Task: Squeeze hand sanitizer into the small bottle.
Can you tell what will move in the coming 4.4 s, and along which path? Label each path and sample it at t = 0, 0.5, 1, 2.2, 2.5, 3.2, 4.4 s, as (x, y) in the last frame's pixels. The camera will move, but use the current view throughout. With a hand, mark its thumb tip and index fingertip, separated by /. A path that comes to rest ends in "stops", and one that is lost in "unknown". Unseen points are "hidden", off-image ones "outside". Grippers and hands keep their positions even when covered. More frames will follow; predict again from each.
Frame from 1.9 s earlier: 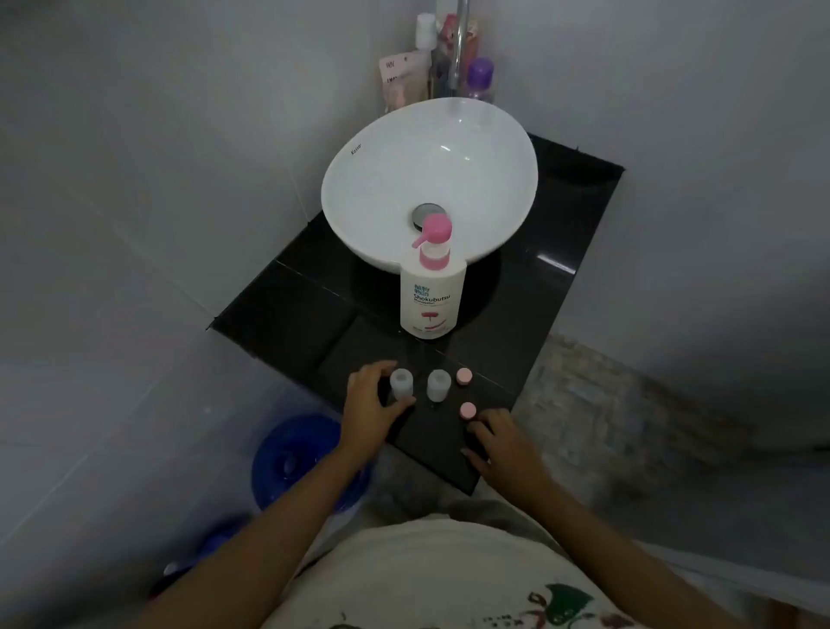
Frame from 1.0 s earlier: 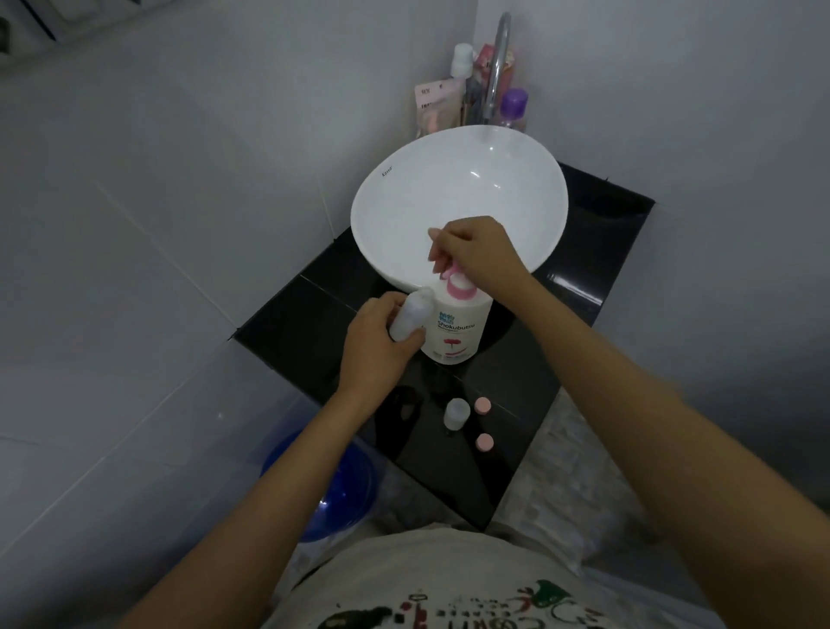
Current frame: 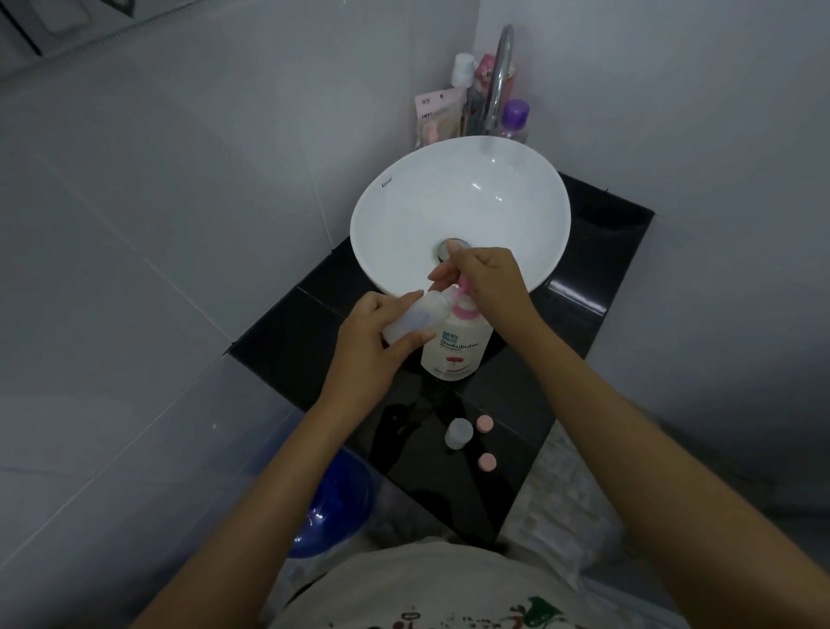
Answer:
left hand: (428, 328)/(417, 284) (428, 333)/(421, 297) (429, 337)/(422, 303) (432, 338)/(430, 304) (429, 332)/(429, 300) (427, 336)/(430, 308) (432, 332)/(437, 307)

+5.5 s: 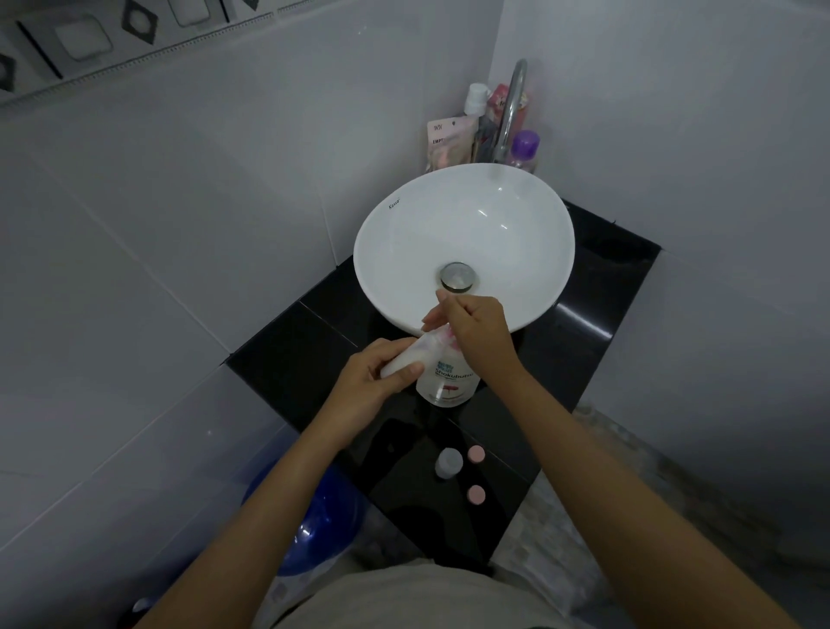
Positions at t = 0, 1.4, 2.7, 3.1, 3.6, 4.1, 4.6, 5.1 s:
small translucent plastic bottle: (415, 355) (398, 444) stops
small translucent plastic bottle: (449, 463) (449, 463) (417, 363) (409, 350) stops
left hand: (421, 364)/(430, 339) (408, 462)/(400, 437) (429, 373)/(427, 341) (421, 353)/(424, 324) (420, 348)/(429, 330) stops
right hand: (442, 292)/(427, 323) (444, 287)/(430, 304) (444, 279)/(430, 307) (446, 278)/(430, 307) (445, 287)/(428, 321) (444, 289)/(429, 324) (451, 290)/(444, 327) (453, 288)/(448, 323)

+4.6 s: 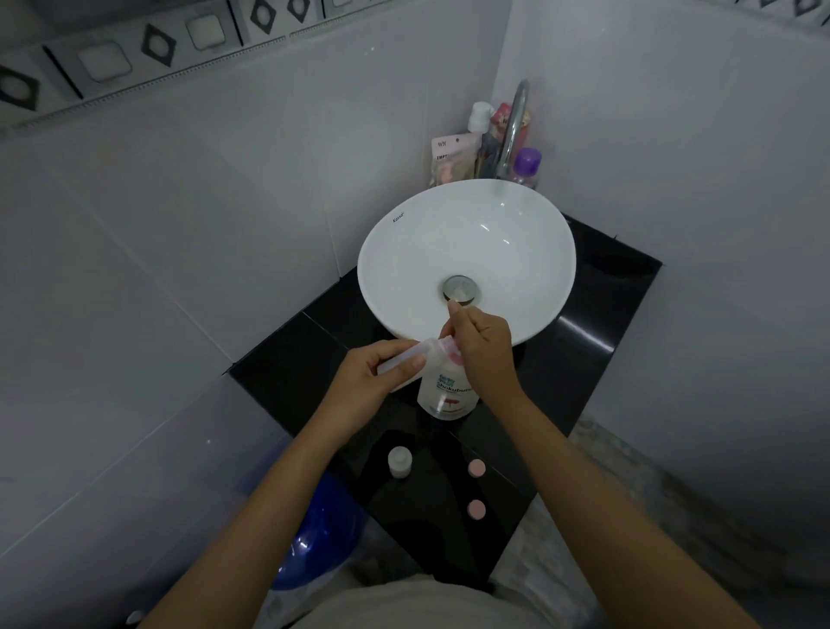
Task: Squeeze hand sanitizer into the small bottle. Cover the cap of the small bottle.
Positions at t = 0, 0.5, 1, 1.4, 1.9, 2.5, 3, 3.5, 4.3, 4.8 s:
small translucent plastic bottle: (409, 361) (411, 360) (410, 360) (411, 357) (412, 357) (413, 365) (404, 365) (403, 366) (402, 444) (393, 457)
left hand: (421, 358)/(431, 341) (423, 357)/(433, 339) (424, 358)/(432, 338) (420, 352)/(432, 333) (420, 353)/(431, 333) (416, 364)/(427, 343) (404, 366)/(416, 340) (406, 366)/(414, 341) (402, 446)/(413, 419) (389, 462)/(400, 435)
right hand: (454, 304)/(446, 341) (456, 302)/(450, 337) (455, 300)/(435, 332) (456, 294)/(437, 326) (456, 291)/(434, 323) (450, 290)/(434, 320) (449, 289)/(435, 317) (449, 289)/(435, 317) (493, 426)/(497, 439) (473, 462)/(480, 463)

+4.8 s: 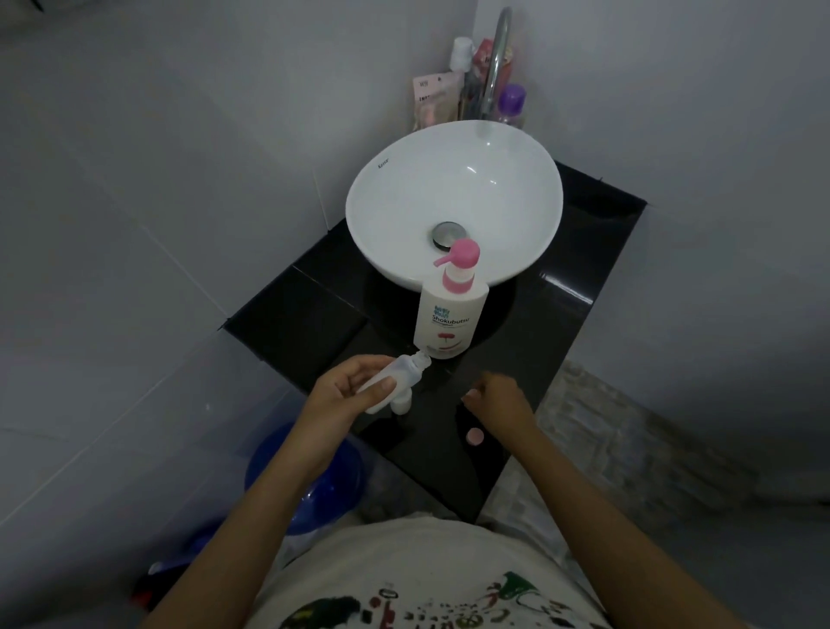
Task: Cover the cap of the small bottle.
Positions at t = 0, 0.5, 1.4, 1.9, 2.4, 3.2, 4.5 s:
small translucent plastic bottle: (394, 380) (432, 374) (443, 382) (441, 384) (438, 376) (438, 372) (446, 405)
small pink screw cap: (474, 382) (473, 359) (485, 367) (482, 370) (479, 362) (482, 361) (453, 394)
left hand: (391, 382)/(400, 360) (427, 372)/(438, 357) (435, 371)/(449, 361) (435, 372)/(449, 361) (434, 367)/(446, 357) (436, 365)/(447, 355) (394, 415)/(386, 384)
right hand: (470, 394)/(477, 396) (480, 365)/(467, 344) (477, 368)/(477, 362) (482, 352)/(477, 352) (471, 361)/(473, 355) (476, 365)/(472, 351) (447, 398)/(452, 379)

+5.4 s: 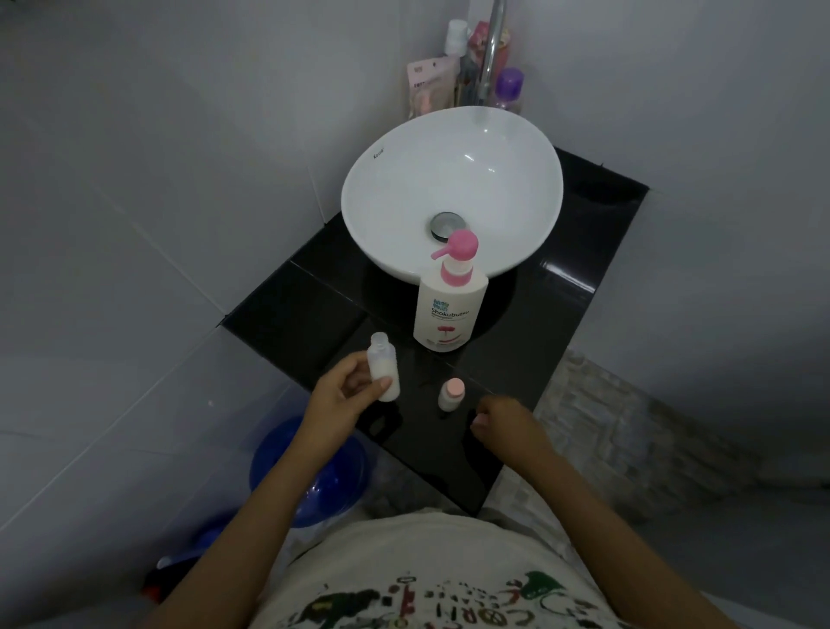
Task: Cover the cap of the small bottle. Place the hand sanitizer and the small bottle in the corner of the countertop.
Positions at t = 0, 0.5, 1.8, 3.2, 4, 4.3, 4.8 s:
small translucent plastic bottle: (384, 368) (439, 359) (448, 370) (442, 356) (415, 391) stops
small pink screw cap: (479, 421) (492, 329) (505, 358) (487, 332) (420, 379) stops
left hand: (389, 381)/(388, 356) (438, 365)/(445, 336) (444, 363)/(465, 343) (442, 363)/(452, 332) (420, 405)/(421, 381) (392, 396)/(405, 359) (431, 324)/(431, 298)
right hand: (483, 416)/(483, 419) (485, 339)/(479, 309) (501, 343)/(498, 349) (485, 330)/(479, 332) (506, 340)/(504, 348) (486, 344)/(498, 330) (464, 330)/(463, 306)

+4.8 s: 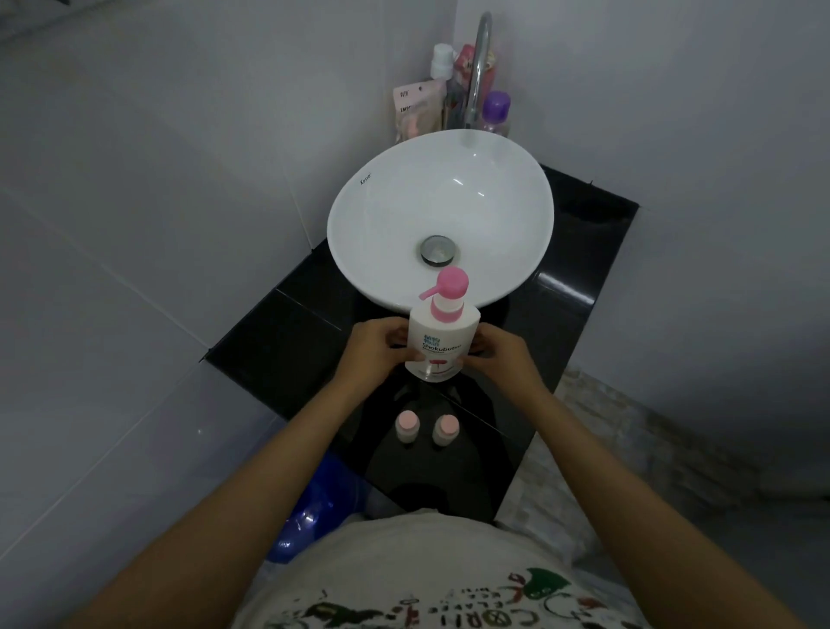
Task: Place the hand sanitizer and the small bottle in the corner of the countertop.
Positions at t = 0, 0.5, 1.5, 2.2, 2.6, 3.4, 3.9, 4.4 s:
white pump bottle with pink pump: (442, 335) (324, 315) (213, 291) stops
small translucent plastic bottle: (407, 429) (407, 429) (407, 429) (407, 429) (406, 429) (342, 395) (254, 348) (250, 342)
small translucent plastic bottle: (445, 433) (445, 433) (445, 433) (445, 433) (444, 432) (385, 397) (278, 330) (268, 328)
small pink screw cap: (449, 424) (449, 424) (449, 424) (449, 424) (449, 424) (386, 383) (268, 314) (258, 316)
small pink screw cap: (407, 420) (407, 420) (407, 420) (407, 420) (407, 420) (334, 385) (246, 337) (242, 332)
left hand: (422, 359)/(422, 330) (319, 348)/(309, 324) (224, 325)/(202, 319) (403, 419)/(388, 377) (407, 448)/(408, 409) (351, 404)/(339, 388) (270, 353)/(250, 353) (265, 341)/(244, 343)
right hand: (457, 362)/(455, 337) (363, 335)/(354, 320) (251, 299)/(236, 285) (421, 358)/(400, 353) (450, 455)/(448, 414) (383, 409)/(381, 389) (275, 338)/(278, 327) (263, 336)/(267, 325)

